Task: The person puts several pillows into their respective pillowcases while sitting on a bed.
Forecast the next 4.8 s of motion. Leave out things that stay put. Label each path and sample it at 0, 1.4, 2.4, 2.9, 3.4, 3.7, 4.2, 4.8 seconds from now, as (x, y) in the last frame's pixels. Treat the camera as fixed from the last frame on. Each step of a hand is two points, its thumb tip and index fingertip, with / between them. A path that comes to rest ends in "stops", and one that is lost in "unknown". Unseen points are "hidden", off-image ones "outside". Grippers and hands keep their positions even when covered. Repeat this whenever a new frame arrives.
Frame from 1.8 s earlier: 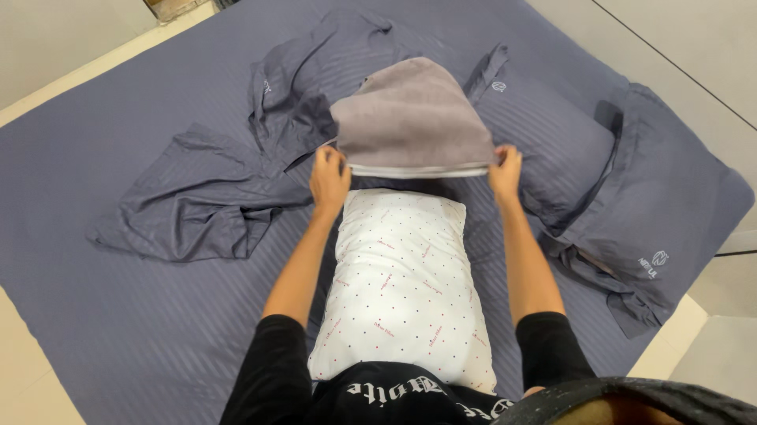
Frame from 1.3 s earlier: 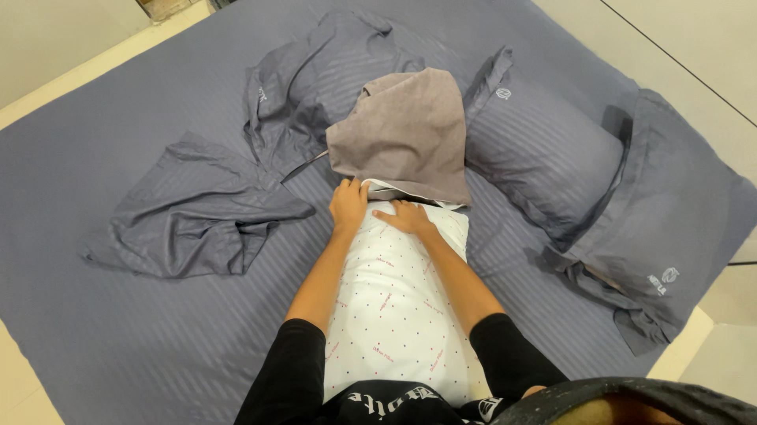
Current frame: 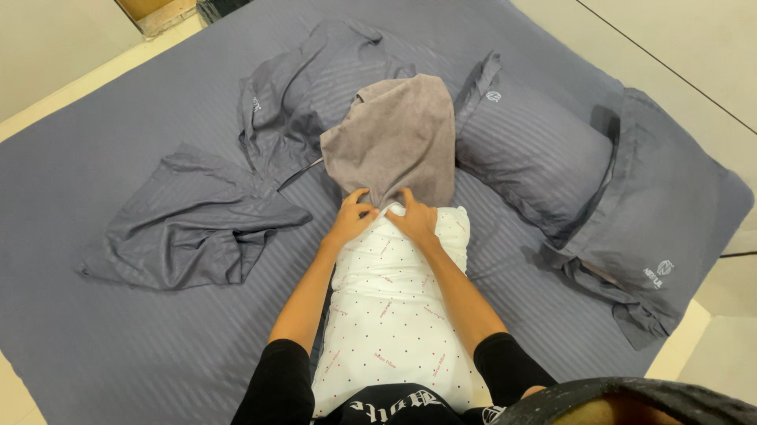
taupe pillowcase: (393, 139) (381, 144) (398, 143) (402, 149) (407, 152) (399, 155) (398, 152) (399, 147)
white dotted pillow: (397, 305) (393, 304) (409, 301) (417, 304) (411, 311) (403, 313) (404, 310) (414, 308)
left hand: (376, 214)/(372, 211) (361, 209)/(336, 198) (409, 209)/(404, 204) (402, 204)/(404, 201) (375, 206)/(377, 201) (326, 223)/(324, 215) (339, 219)/(339, 210) (372, 213)/(377, 208)
right hand: (387, 211)/(404, 192) (447, 197)/(447, 198) (463, 217)/(468, 210) (466, 238)/(477, 225) (458, 224)/(455, 223) (447, 233)/(454, 233) (448, 239)/(455, 235) (481, 235)/(488, 230)

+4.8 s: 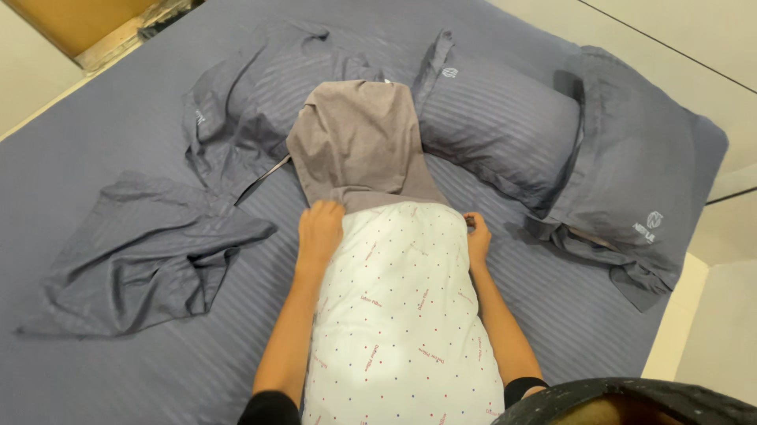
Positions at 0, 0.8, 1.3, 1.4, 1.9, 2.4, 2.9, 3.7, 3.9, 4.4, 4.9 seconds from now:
taupe pillowcase: (358, 146) (364, 149) (373, 147) (374, 147) (378, 160) (377, 164) (370, 173) (376, 178) (376, 180) (372, 178) (369, 184)
white dotted pillow: (399, 309) (411, 308) (409, 307) (411, 308) (410, 317) (405, 320) (399, 335) (397, 338) (397, 339) (397, 333) (399, 341)
left hand: (341, 218)/(345, 212) (400, 220)/(392, 202) (401, 205)/(404, 194) (419, 206)/(420, 203) (369, 226)/(363, 215) (339, 228)/(336, 219) (323, 239)/(320, 233) (324, 257)/(326, 240) (321, 263)/(319, 247) (317, 249)/(311, 238) (338, 256)/(338, 253)
right hand: (459, 223)/(464, 216) (460, 220)/(464, 211) (459, 223)/(462, 216) (461, 223)/(466, 216) (445, 245)/(451, 236) (452, 257)/(461, 237) (389, 248)/(388, 235) (449, 262)/(457, 246) (444, 267)/(450, 251) (449, 252)/(456, 239) (433, 243)/(430, 229)

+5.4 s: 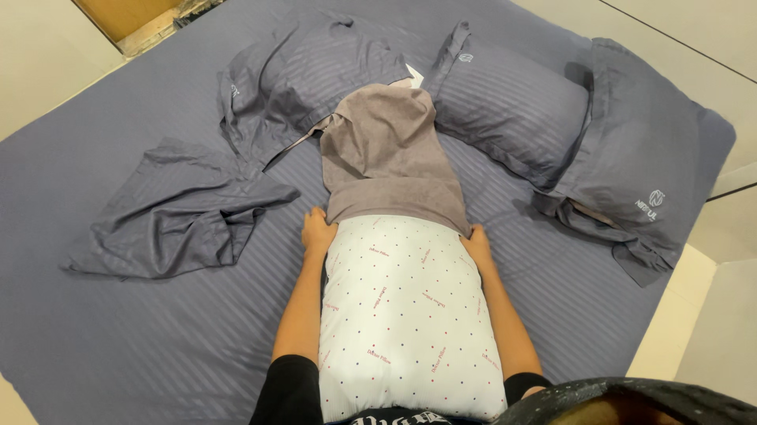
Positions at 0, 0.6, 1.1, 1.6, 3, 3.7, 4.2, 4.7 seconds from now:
taupe pillowcase: (388, 158) (383, 162) (384, 171) (379, 176) (379, 172) stops
white dotted pillow: (405, 301) (402, 304) (397, 302) (397, 308) (393, 286) (399, 285) (395, 282) (404, 283)
left hand: (332, 222)/(325, 216) (324, 230)/(317, 214) (341, 234)/(340, 232) (325, 247)/(311, 243) (343, 230)/(343, 222) (336, 239)/(336, 230) (345, 228)/(342, 218) (351, 219)/(353, 218)
right hand: (459, 232)/(468, 221) (460, 237)/(473, 223) (450, 233)/(449, 223) (454, 245)/(460, 233) (421, 225)/(417, 214) (452, 235)/(459, 224) (441, 235)/(442, 216) (432, 217)/(431, 216)

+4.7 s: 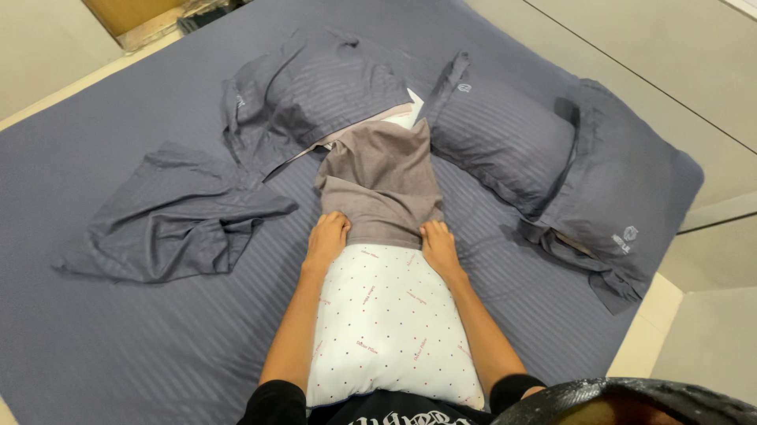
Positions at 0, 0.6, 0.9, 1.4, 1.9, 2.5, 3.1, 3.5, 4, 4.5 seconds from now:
taupe pillowcase: (380, 185) (374, 190) (377, 192) stops
left hand: (343, 228)/(344, 227) (333, 240)/(332, 239) (320, 237)/(321, 228) (323, 246)/(322, 244) (340, 236)/(334, 242) (347, 232)/(344, 219) (341, 234)/(341, 233) (329, 229)/(327, 224) stops
right hand: (422, 232)/(421, 231) (412, 235)/(413, 234) (438, 240)/(439, 236) (449, 246)/(449, 249) (434, 248)/(434, 247) (417, 235)/(418, 226) (427, 239)/(428, 241) (429, 236)/(431, 235) stops

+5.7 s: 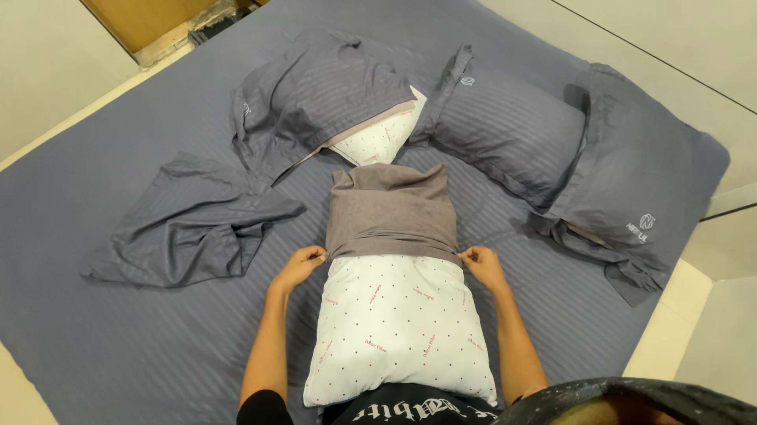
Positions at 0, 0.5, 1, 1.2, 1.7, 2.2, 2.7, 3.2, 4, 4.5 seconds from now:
left hand: (324, 258)/(327, 260) (345, 233)/(340, 216) (335, 240)/(335, 241) (335, 241)/(336, 235) (327, 245)/(330, 255) (350, 232)/(350, 229) (335, 241)/(338, 237) (329, 242)/(331, 252) (345, 244)/(345, 243) (351, 239)/(352, 232)
right hand: (461, 255)/(461, 258) (438, 228)/(441, 224) (440, 243)/(440, 242) (448, 237)/(447, 234) (462, 250)/(455, 256) (425, 228)/(426, 224) (451, 240)/(446, 235) (463, 244)/(453, 247) (430, 238)/(428, 244) (419, 234)/(420, 231)

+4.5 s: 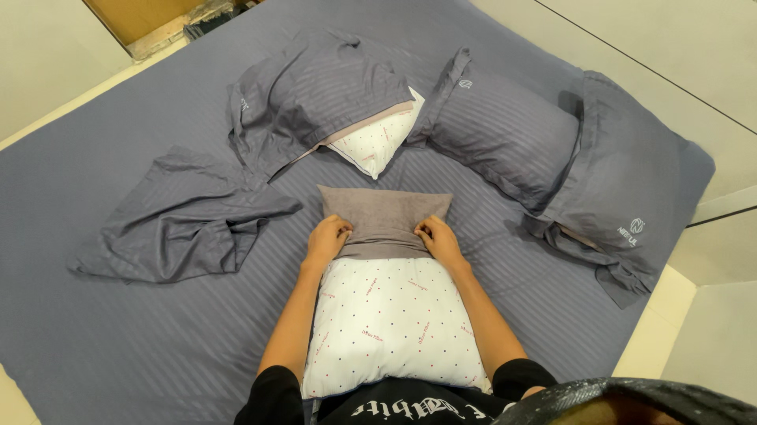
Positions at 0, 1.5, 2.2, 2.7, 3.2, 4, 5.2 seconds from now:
taupe pillowcase: (384, 223) (385, 223) (384, 225) (386, 223) (393, 227) (374, 206) (379, 111)
white dotted pillow: (390, 292) (389, 294) (388, 293) (390, 293) (393, 296) (396, 281) (378, 226)
left hand: (350, 234)/(351, 227) (353, 232)/(352, 234) (345, 229)/(336, 245) (330, 235)/(331, 233) (328, 231)/(325, 253) (456, 222)/(420, 195) (334, 163)/(340, 160)
right hand: (417, 231)/(418, 229) (393, 228)/(396, 227) (429, 232)/(432, 233) (445, 239)/(439, 237) (455, 239)/(444, 241) (444, 208)/(436, 205) (453, 176)/(455, 169)

